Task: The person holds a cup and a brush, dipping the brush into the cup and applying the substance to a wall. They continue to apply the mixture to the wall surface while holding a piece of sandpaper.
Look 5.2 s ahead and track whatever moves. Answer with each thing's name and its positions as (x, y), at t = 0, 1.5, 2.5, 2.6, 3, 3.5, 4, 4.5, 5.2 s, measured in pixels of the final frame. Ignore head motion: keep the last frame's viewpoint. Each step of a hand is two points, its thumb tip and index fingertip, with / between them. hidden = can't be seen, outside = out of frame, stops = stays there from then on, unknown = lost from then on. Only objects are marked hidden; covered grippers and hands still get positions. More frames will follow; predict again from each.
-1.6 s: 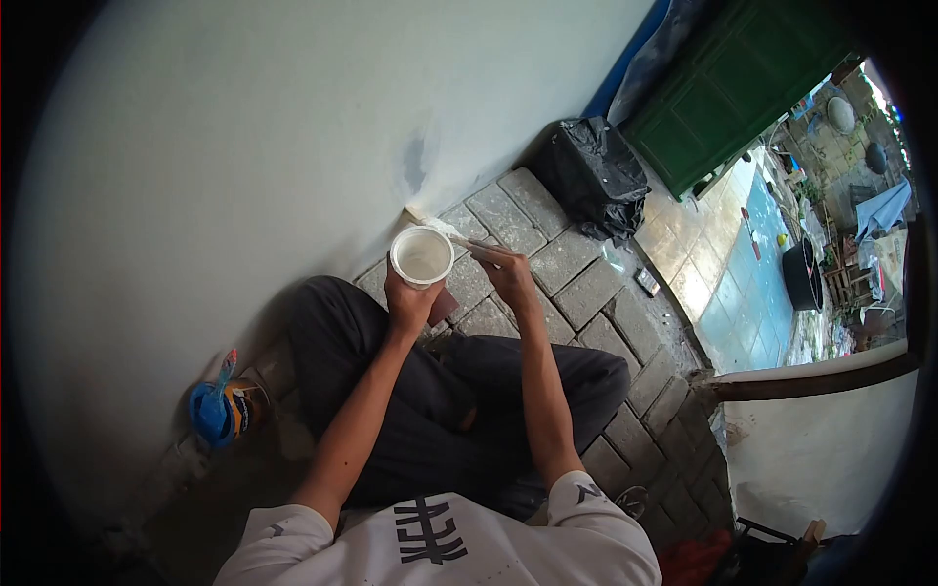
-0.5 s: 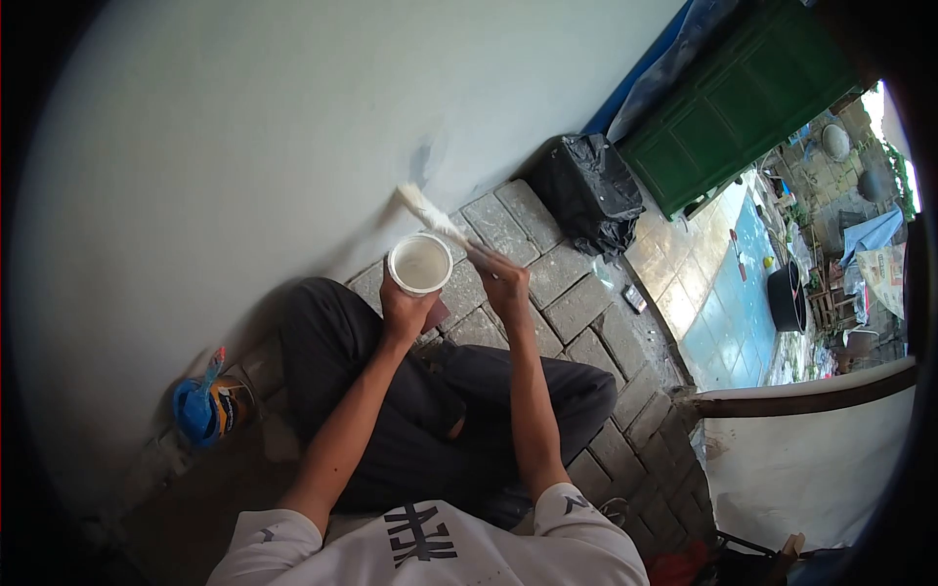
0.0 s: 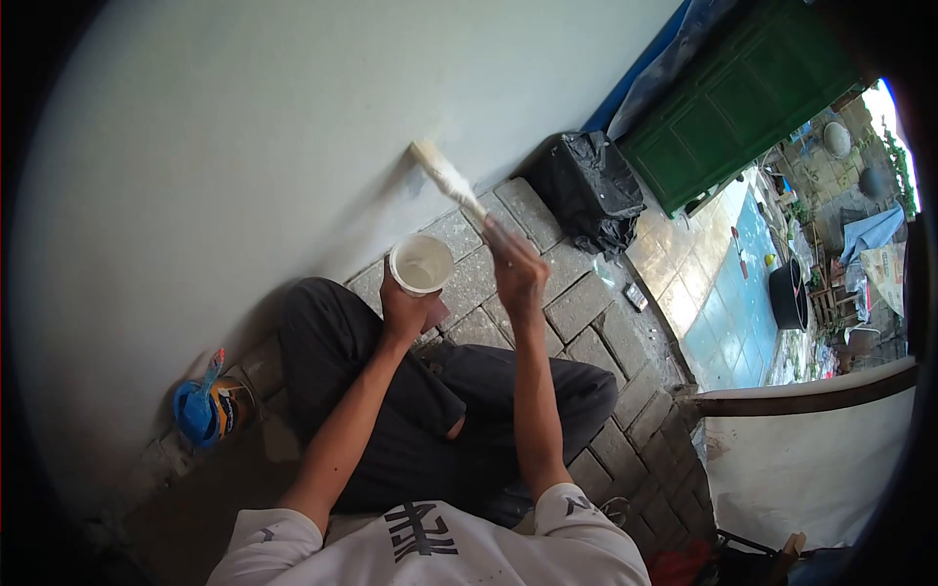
white plastic cup: (421, 265) (423, 264) (424, 265) (425, 265) (421, 265) (422, 265) (404, 274) (387, 289) (400, 285)
paintbrush with orange-tipped handle: (469, 201) (442, 203) (456, 208) (462, 203) (440, 220) (444, 219) (470, 206) (471, 209) (468, 224)
left hand: (444, 282)/(418, 250) (438, 282)/(416, 253) (442, 283)/(424, 253) (444, 283)/(426, 254) (446, 281)/(427, 250) (445, 285)/(424, 253) (433, 287)/(414, 264) (425, 296)/(401, 276) (431, 294)/(411, 273)
right hand: (492, 241)/(490, 222) (464, 245)/(466, 225) (476, 242)/(484, 218) (487, 236)/(494, 214) (458, 255)/(466, 229) (460, 256)/(469, 229) (488, 233)/(495, 215) (486, 239)/(495, 220) (477, 252)/(482, 235)

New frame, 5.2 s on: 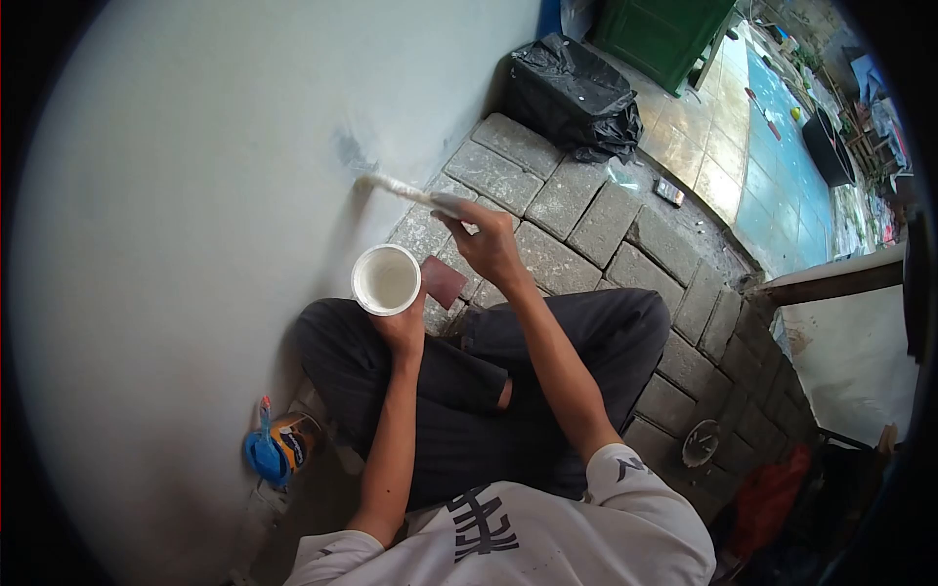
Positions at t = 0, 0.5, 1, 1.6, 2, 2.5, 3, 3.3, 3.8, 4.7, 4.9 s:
paintbrush with orange-tipped handle: (416, 195) (421, 198) (414, 180) (406, 199) (399, 222) (421, 200) (410, 206) (436, 200) (416, 178) (435, 195) (404, 160)
right hand: (440, 219)/(435, 200) (435, 208)/(433, 191) (432, 201)/(428, 175) (425, 223)/(419, 199) (422, 238)/(415, 216) (433, 214)/(432, 194) (422, 226)/(421, 205) (445, 211)/(443, 195) (449, 191)/(436, 187) (449, 194)/(447, 194) (436, 170)/(422, 167)

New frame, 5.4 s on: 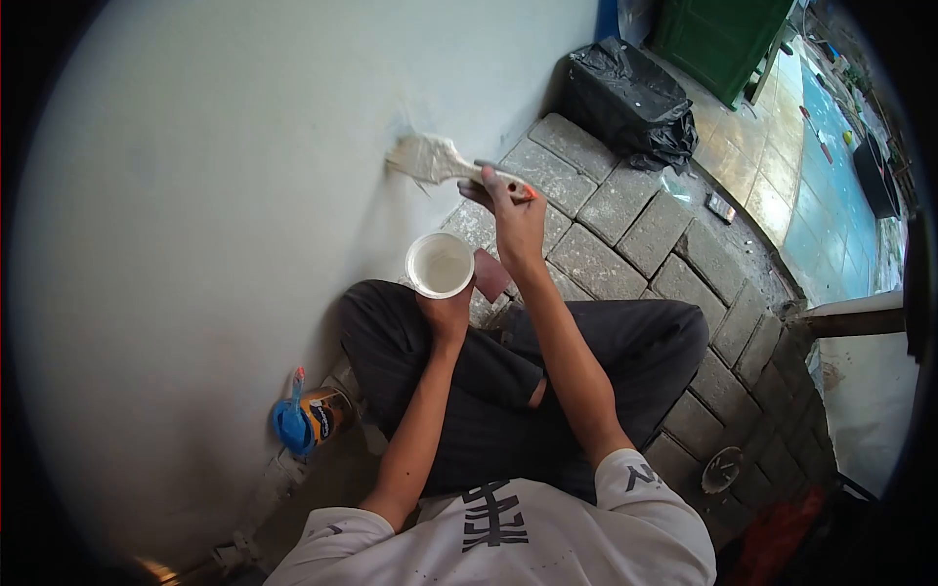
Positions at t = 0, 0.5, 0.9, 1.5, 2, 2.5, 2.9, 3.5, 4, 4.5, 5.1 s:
white plastic cup: (440, 267) (443, 261) (432, 255) (422, 257) (417, 261) (417, 261) (417, 262) (417, 262) (412, 266) (452, 276) (439, 275)
paintbrush with orange-tipped handle: (462, 168) (458, 159) (468, 188) (457, 192) (427, 172) (395, 145) (473, 208) (478, 213) (451, 191) (456, 198) (443, 151)
left hand: (474, 267)/(450, 254) (474, 264)/(452, 253) (464, 264)/(434, 251) (451, 264)/(412, 252) (447, 261)/(412, 250) (448, 263)/(419, 253) (450, 266)/(418, 254) (449, 264)/(417, 252) (449, 265)/(421, 254) (477, 284)/(445, 262) (474, 280)/(437, 256)
right hand: (487, 171)/(478, 166) (467, 153)/(464, 158) (487, 183)/(479, 182) (484, 195)/(479, 193) (463, 180)/(454, 178) (437, 151)/(429, 148) (484, 204)/(483, 205) (498, 215)/(494, 219) (484, 202)/(474, 198) (478, 201)/(470, 202) (472, 147)/(465, 148)

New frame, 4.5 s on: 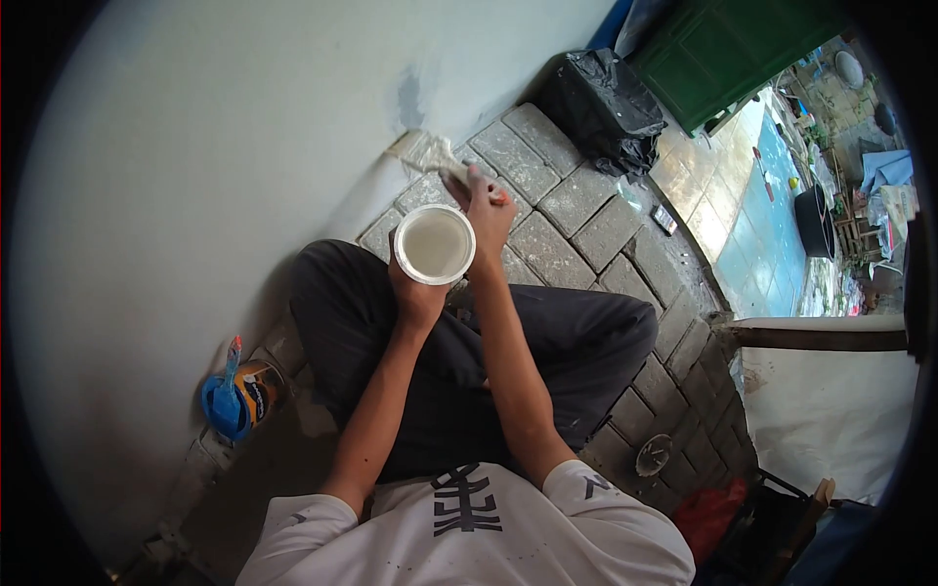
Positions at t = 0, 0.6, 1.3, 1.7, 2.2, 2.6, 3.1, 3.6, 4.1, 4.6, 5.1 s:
white plastic cup: (434, 245) (422, 242) (418, 239) (415, 239) (411, 240) (411, 239) (410, 239) (410, 240) (413, 236) (424, 234) (443, 246)
paintbrush with orange-tipped handle: (448, 164) (468, 112) (470, 136) (450, 149) (489, 111) (461, 178) (474, 96) (483, 89) (492, 192) (587, 179) (573, 238)
right hand: (473, 171)/(460, 171) (503, 115)/(490, 114) (493, 133)/(479, 136) (485, 165)/(470, 156) (526, 118)/(511, 115) (481, 188)/(471, 187) (514, 120)/(496, 113) (525, 115)/(505, 112) (512, 195)/(502, 197) (631, 203)/(616, 196) (616, 232)/(601, 224)

